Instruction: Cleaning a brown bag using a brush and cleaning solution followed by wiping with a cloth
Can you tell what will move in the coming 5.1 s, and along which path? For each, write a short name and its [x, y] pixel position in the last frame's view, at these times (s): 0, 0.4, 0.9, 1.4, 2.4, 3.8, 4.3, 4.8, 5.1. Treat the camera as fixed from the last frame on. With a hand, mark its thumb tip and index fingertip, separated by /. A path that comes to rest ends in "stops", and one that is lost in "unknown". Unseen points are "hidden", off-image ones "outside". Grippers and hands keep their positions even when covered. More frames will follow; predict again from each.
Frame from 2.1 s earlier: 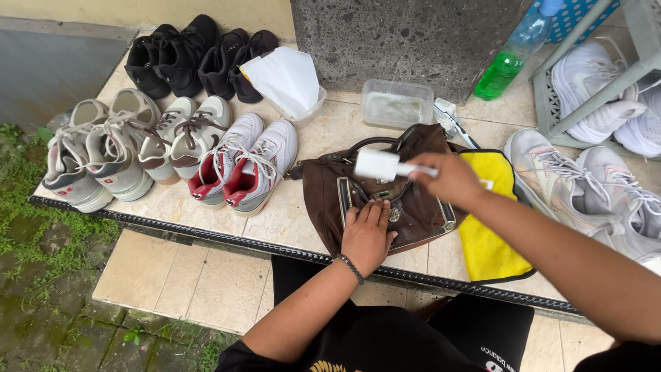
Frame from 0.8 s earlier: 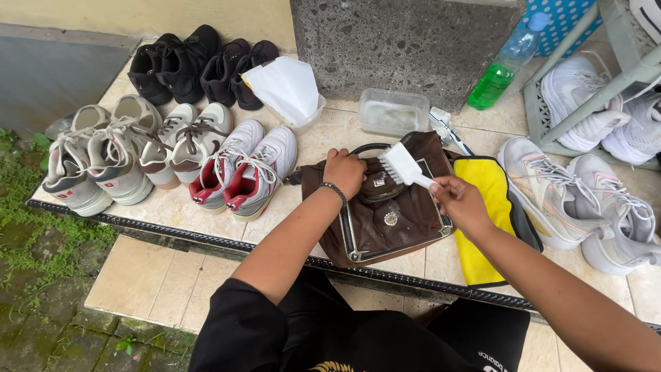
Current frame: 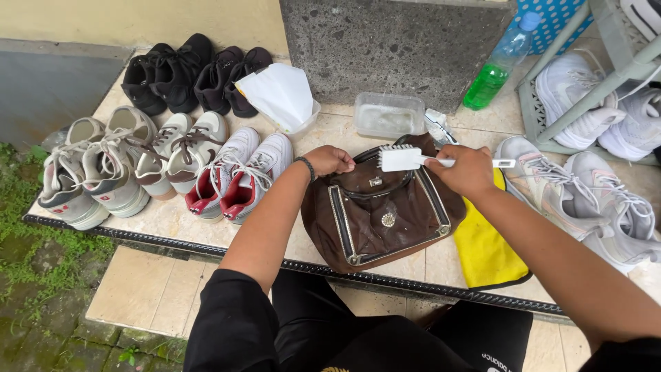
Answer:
white scrub brush: [426, 160] [419, 158] [382, 172] [380, 173] [421, 147] [391, 155] [391, 175] [433, 139] [427, 154]
left hand: [353, 169]/[353, 167] [354, 168]/[354, 166] [357, 166]/[357, 165] [355, 166]/[355, 165] [353, 164]/[351, 166] [348, 177]/[345, 174] [353, 168]/[355, 168] [375, 169]/[371, 166] [374, 169]/[374, 169]
right hand: [428, 163]/[439, 163] [423, 162]/[434, 159] [389, 179]/[396, 172] [386, 177]/[394, 171] [423, 150]/[433, 146] [397, 158]/[401, 150] [393, 178]/[399, 171] [436, 141]/[444, 137] [429, 159]/[434, 153]

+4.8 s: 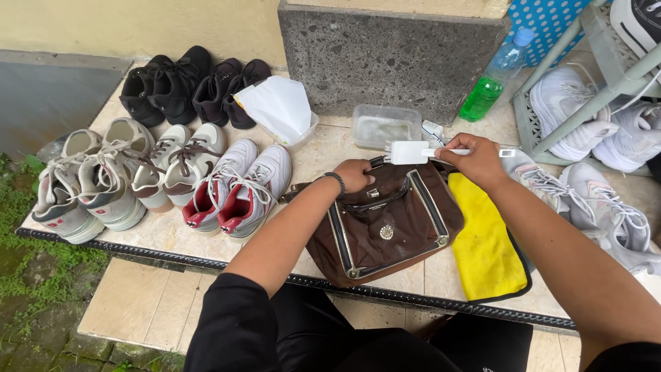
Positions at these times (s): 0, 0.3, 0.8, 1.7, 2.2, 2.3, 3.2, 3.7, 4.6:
white scrub brush: [434, 153] [428, 167] [432, 163] [394, 185] [435, 122] [423, 124] [411, 135] stops
yellow cloth: [487, 240] [487, 240] [487, 240] [487, 240] [487, 240] [487, 240] [504, 232] [515, 246] [420, 242]
left hand: [374, 179]/[369, 176] [373, 180]/[373, 180] [366, 177]/[368, 175] [366, 178]/[369, 179] [362, 168]/[361, 164] [356, 181]/[359, 177] [371, 208]/[376, 206] [427, 226]/[432, 212] [348, 186]/[341, 161]
right hand: [435, 153]/[443, 149] [428, 171]/[433, 165] [429, 166]/[438, 160] [394, 191]/[399, 184] [430, 126]/[439, 125] [414, 126]/[424, 128] [471, 187]/[475, 172] [486, 197]/[487, 189] [461, 138]/[462, 125]

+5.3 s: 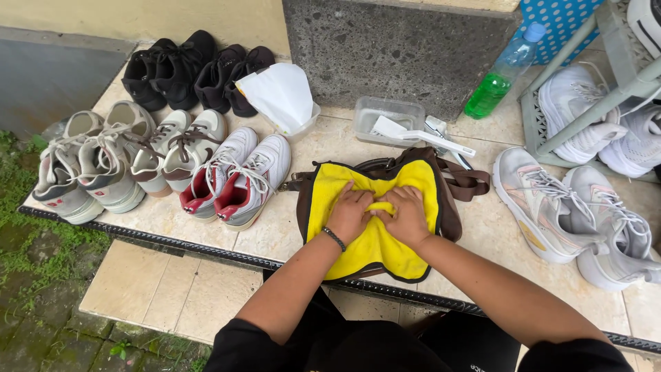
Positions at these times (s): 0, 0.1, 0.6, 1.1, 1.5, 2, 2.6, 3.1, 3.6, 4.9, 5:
yellow cloth: [374, 220] [376, 219] [378, 218] [380, 219] [381, 215] [382, 213] [383, 213] [385, 211] [383, 211] [395, 212] [399, 211]
left hand: [375, 210]/[372, 200] [377, 211]/[372, 198] [338, 180]/[334, 178] [358, 180]/[343, 182] [366, 188]/[349, 170] [354, 171]/[346, 159] [353, 180]/[341, 173] [347, 201]/[342, 196] [353, 206]/[348, 195] [354, 205]/[351, 192] [355, 202]/[354, 189]
right hand: [374, 208]/[381, 204] [375, 211]/[378, 201] [426, 164]/[426, 162] [392, 171]/[401, 172] [375, 185]/[390, 160] [395, 160]/[405, 150] [417, 166]/[426, 156] [403, 181]/[416, 167] [418, 161]/[422, 159] [437, 179]/[445, 181] [451, 176]/[456, 182]

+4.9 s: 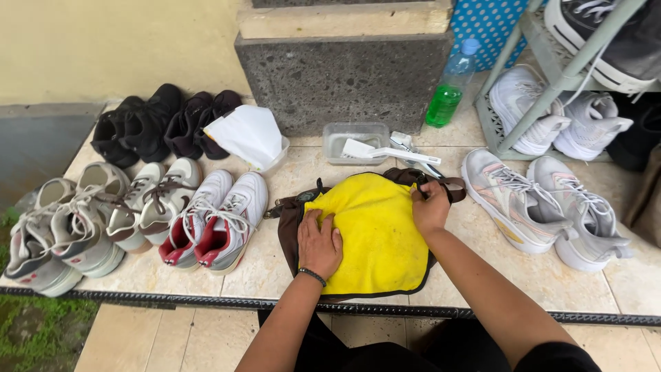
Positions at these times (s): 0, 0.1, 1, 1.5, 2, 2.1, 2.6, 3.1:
left hand: [336, 229]/[332, 216] [337, 226]/[334, 213] [345, 232]/[334, 213] [344, 230]/[332, 212] [344, 229]/[330, 218] [335, 224]/[329, 215] [332, 195]/[326, 200] [356, 220]/[347, 211]
right hand: [412, 190]/[421, 191] [424, 186]/[430, 191] [404, 176]/[415, 176] [405, 170]/[416, 175] [395, 179]/[399, 183] [393, 178]/[399, 182] [376, 191]/[383, 190] [370, 212]/[375, 205]

